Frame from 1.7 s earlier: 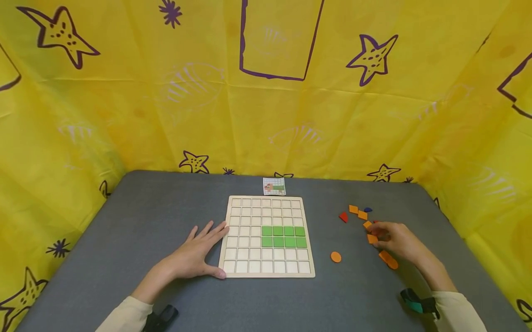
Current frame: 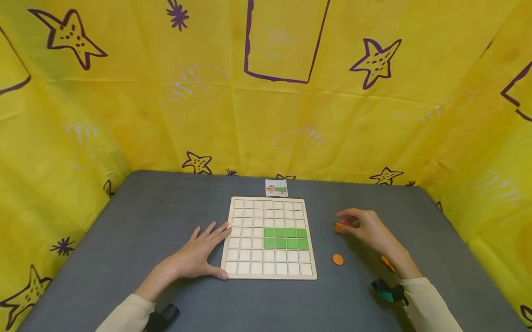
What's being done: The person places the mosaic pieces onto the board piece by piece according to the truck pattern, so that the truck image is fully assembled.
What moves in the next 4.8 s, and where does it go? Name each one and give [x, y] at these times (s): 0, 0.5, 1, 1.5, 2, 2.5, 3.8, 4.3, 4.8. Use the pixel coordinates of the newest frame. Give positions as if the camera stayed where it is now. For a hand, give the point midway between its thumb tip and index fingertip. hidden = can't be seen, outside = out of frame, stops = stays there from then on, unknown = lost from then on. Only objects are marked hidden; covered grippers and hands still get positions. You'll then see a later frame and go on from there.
orange square tile: [340, 228] [323, 225] [307, 225] [290, 229] [277, 229] [265, 229] [257, 232] stops
right hand: [338, 225] [320, 222] [301, 222] [284, 227] [272, 227] [259, 228] [252, 231] [264, 233] [292, 225]

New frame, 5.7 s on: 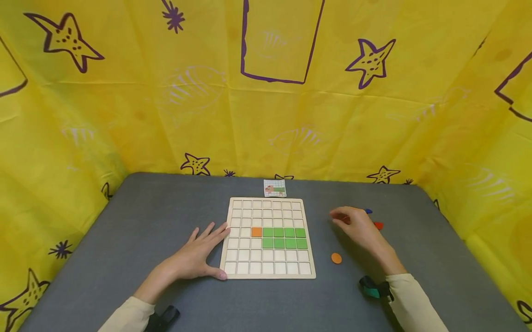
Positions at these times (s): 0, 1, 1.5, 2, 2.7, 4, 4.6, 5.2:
orange square tile: hidden hidden [368, 227] [367, 227] [348, 224] [326, 222] [314, 221] [304, 220]
right hand: [330, 220] [359, 225] [367, 229] [364, 227] [345, 220] [323, 219] [311, 218] [300, 216]

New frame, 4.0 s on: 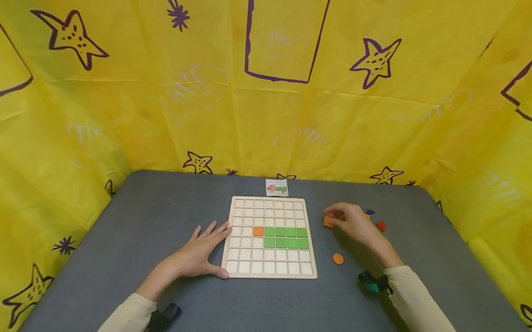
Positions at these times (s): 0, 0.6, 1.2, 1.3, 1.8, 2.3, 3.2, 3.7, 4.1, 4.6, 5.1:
orange square tile: [328, 222] [316, 221] [307, 220] [305, 220] [297, 219] [288, 220] [274, 222] [263, 220] [259, 220] stops
right hand: [326, 219] [313, 218] [302, 215] [300, 215] [292, 216] [283, 217] [269, 219] [257, 218] stops

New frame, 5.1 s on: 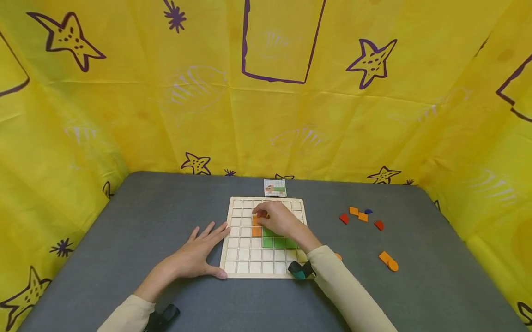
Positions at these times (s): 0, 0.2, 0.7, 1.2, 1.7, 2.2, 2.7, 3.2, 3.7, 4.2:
red quarter-circle tile: [344, 219] [344, 219] [344, 219] [344, 219] [344, 219] [344, 219] [344, 219] [343, 219] [340, 218] [334, 214]
right hand: [251, 219] [253, 214] [267, 211] [281, 212] [297, 211] [317, 209] [333, 211] [339, 218] [335, 214] [329, 213]

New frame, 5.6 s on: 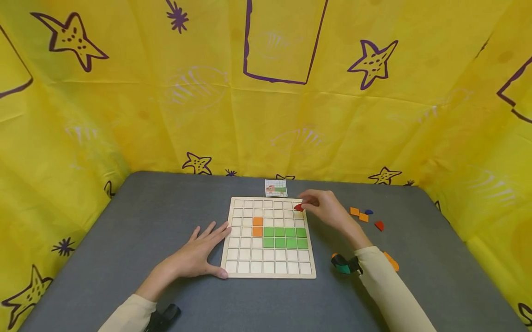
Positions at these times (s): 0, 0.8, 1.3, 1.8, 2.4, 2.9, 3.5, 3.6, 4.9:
red quarter-circle tile: [299, 207] [280, 215] [267, 217] [251, 221] stops
right hand: [298, 204] [277, 211] [263, 214] [248, 216] [242, 215] [242, 217] [244, 216] [247, 212] [298, 211]

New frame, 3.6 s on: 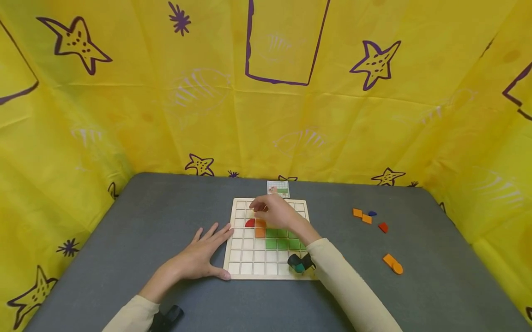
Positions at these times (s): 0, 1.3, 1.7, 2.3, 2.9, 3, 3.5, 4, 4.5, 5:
right hand: [249, 213] [300, 212] [314, 213] [337, 214] [366, 214] [370, 215] [377, 222] stops

